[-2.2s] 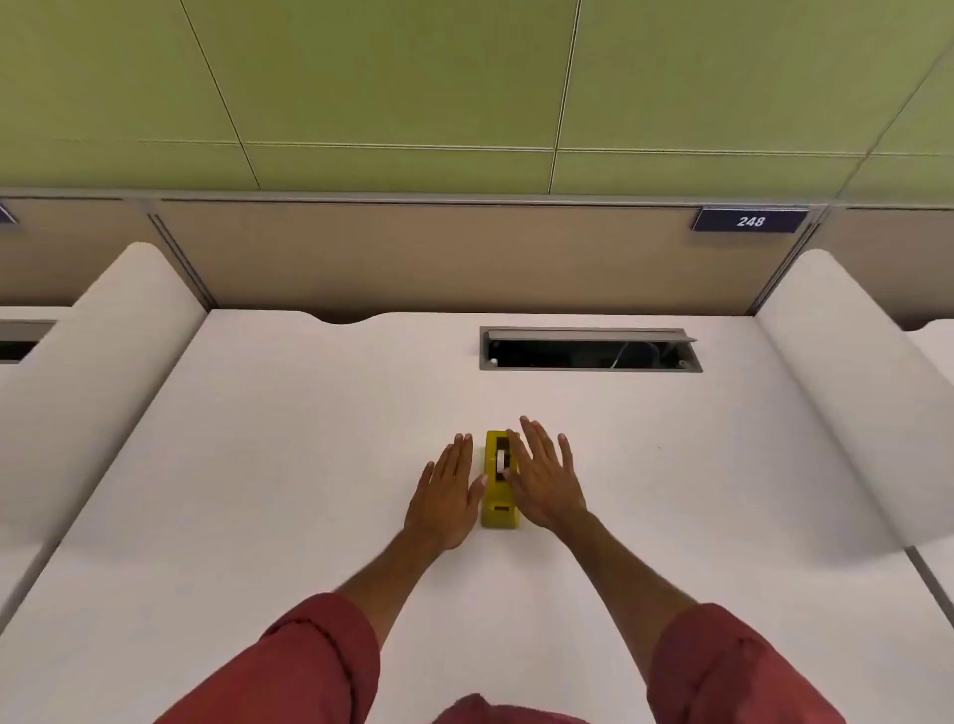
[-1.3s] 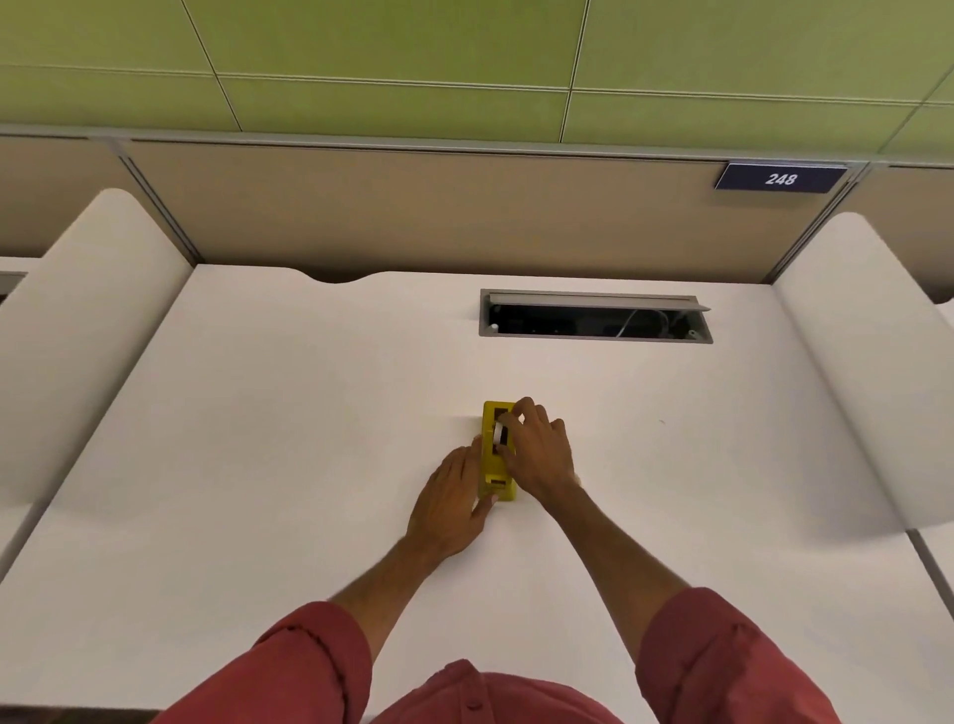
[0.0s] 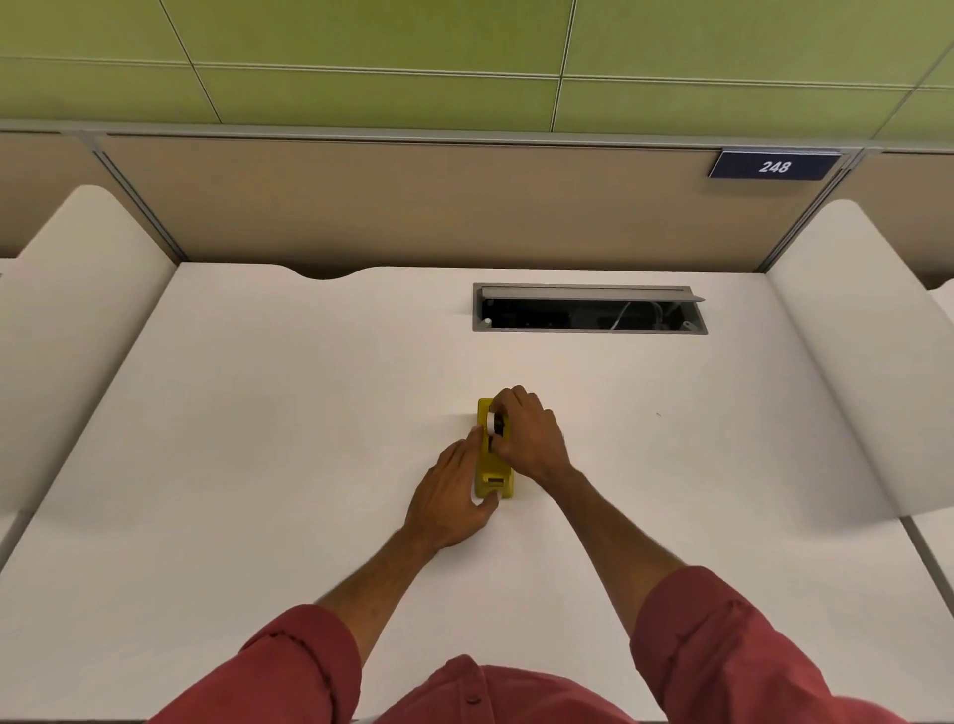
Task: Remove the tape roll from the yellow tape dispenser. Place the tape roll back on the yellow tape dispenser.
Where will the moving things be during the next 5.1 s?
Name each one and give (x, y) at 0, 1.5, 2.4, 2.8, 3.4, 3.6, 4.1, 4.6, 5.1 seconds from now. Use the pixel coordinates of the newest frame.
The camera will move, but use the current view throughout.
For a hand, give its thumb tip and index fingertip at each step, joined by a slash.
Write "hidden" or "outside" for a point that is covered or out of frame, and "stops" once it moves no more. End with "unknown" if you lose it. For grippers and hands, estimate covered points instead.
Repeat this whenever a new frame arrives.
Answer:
small white tape roll: (492, 422) (509, 416) (497, 424) (480, 422) (406, 448) stops
left hand: (499, 488)/(475, 427) (482, 462)/(471, 414) (496, 439)/(491, 416) (482, 433)/(470, 397) (407, 466)/(404, 437) (400, 465)/(398, 433) (409, 460)/(400, 427) (495, 449)/(499, 425) (495, 446)/(501, 429)
right hand: (497, 436)/(498, 413) (505, 431)/(510, 409) (507, 436)/(490, 417) (506, 438)/(500, 414) (507, 439)/(505, 423) (506, 439)/(504, 423) (507, 442)/(509, 423) (506, 448)/(514, 433) (590, 462)/(580, 450)

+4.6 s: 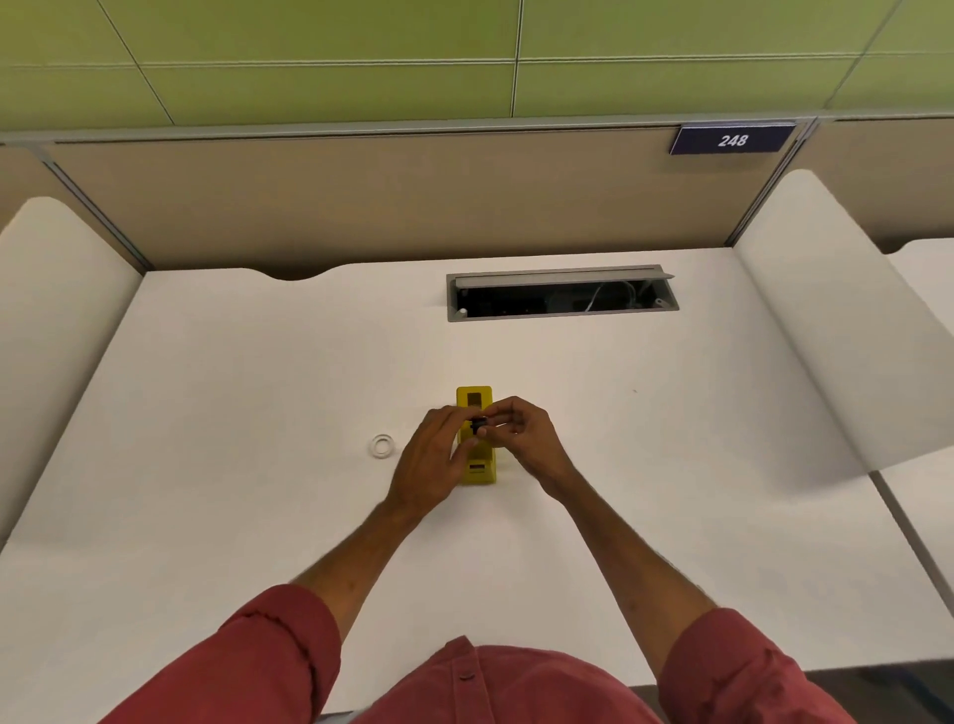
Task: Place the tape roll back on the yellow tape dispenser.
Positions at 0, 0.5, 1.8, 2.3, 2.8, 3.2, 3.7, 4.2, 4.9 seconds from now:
black tape spindle: (479, 424) (476, 426) (485, 432) (487, 418) (500, 417) (496, 416) (497, 424) (487, 425) (472, 407)
clear yellowish tape roll: (539, 465) (539, 465) (527, 441) (513, 420) (507, 421) (505, 420) (503, 427) (496, 428) (479, 405)
left hand: (473, 436)/(475, 412) (472, 432)/(478, 416) (480, 439)/(485, 419) (482, 426)/(485, 406) (487, 422)/(496, 408) (484, 421)/(493, 406) (483, 424)/(493, 414) (480, 429)/(488, 412) (460, 412)/(464, 392)
right hand: (484, 434)/(491, 419) (567, 442)/(558, 431) (523, 432)/(520, 423) (515, 444)/(510, 413) (505, 451)/(505, 413) (503, 436)/(500, 405) (505, 441)/(501, 408) (494, 440)/(493, 410) (478, 413)/(482, 390)

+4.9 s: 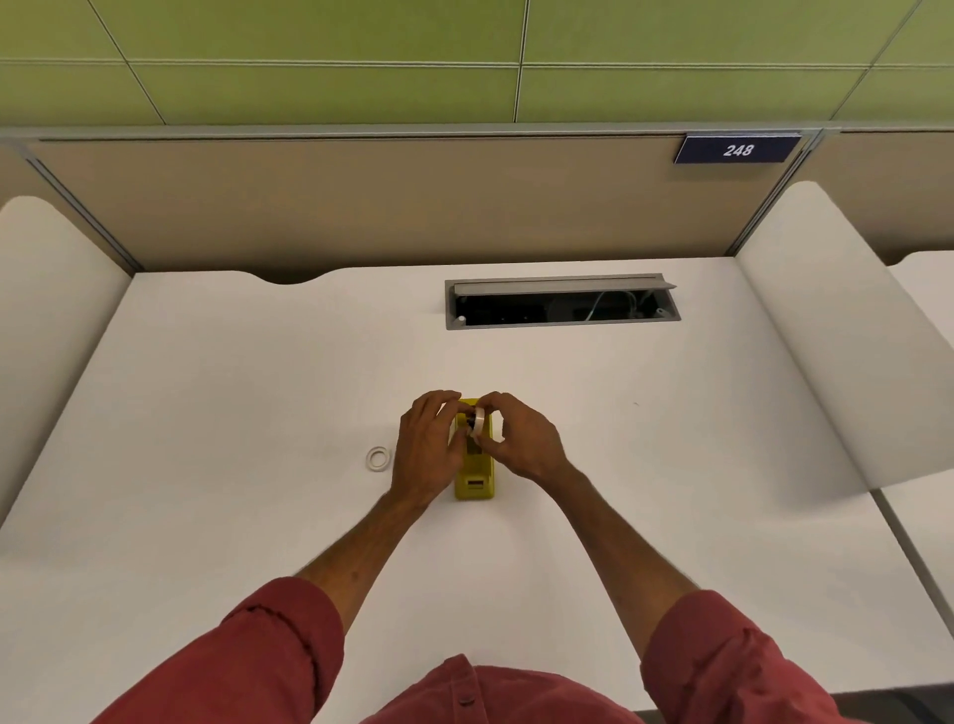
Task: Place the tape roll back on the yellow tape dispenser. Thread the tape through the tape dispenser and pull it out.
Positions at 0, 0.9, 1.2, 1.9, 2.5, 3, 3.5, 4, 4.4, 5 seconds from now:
right hand: (478, 429)/(482, 404) (474, 430)/(478, 405) (473, 440)/(478, 414) (473, 429)/(474, 416) (476, 420)/(478, 420) (477, 412)/(481, 418) stops

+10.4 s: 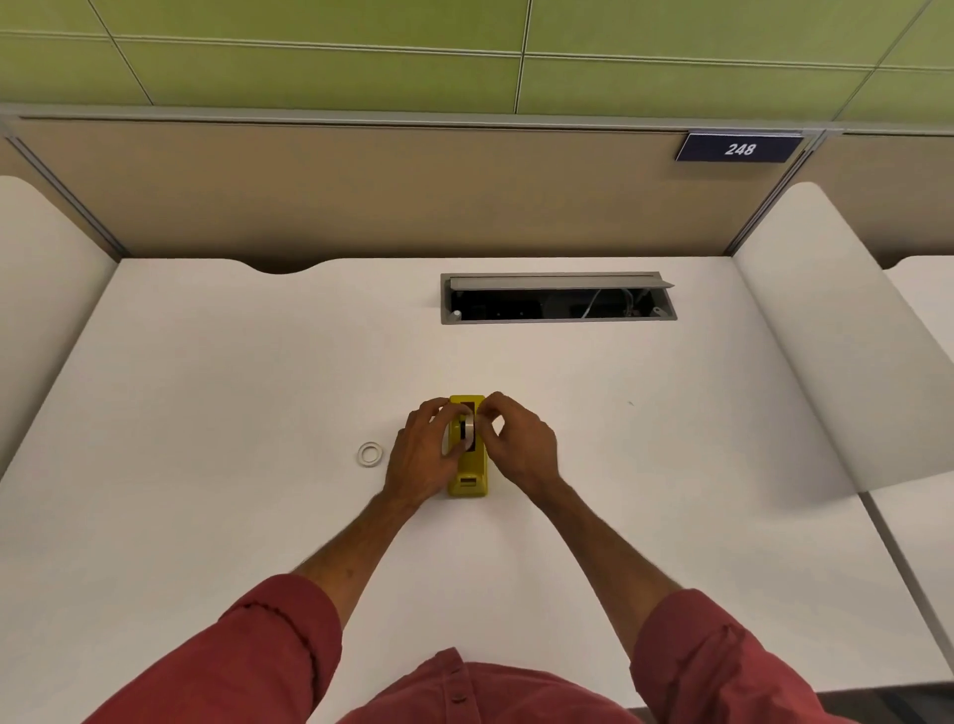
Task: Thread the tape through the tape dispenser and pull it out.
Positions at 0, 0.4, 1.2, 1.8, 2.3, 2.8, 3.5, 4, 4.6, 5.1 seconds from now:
left hand: (469, 436)/(465, 410) (460, 437)/(456, 404) (435, 466)/(452, 408) (470, 490)/(452, 413) (467, 493)/(452, 414) (467, 496)/(451, 413) (469, 497)/(455, 412) (468, 496)/(453, 411) (466, 495)/(452, 413) (457, 495)/(447, 413)
right hand: (486, 414)/(488, 416) (463, 406)/(466, 448) (467, 443)/(466, 445) (468, 452)/(474, 455) (474, 481)/(470, 486) (476, 506)/(470, 512) (485, 499)/(472, 501) (483, 493)/(472, 498) (478, 482)/(496, 484) (476, 484)/(500, 488)

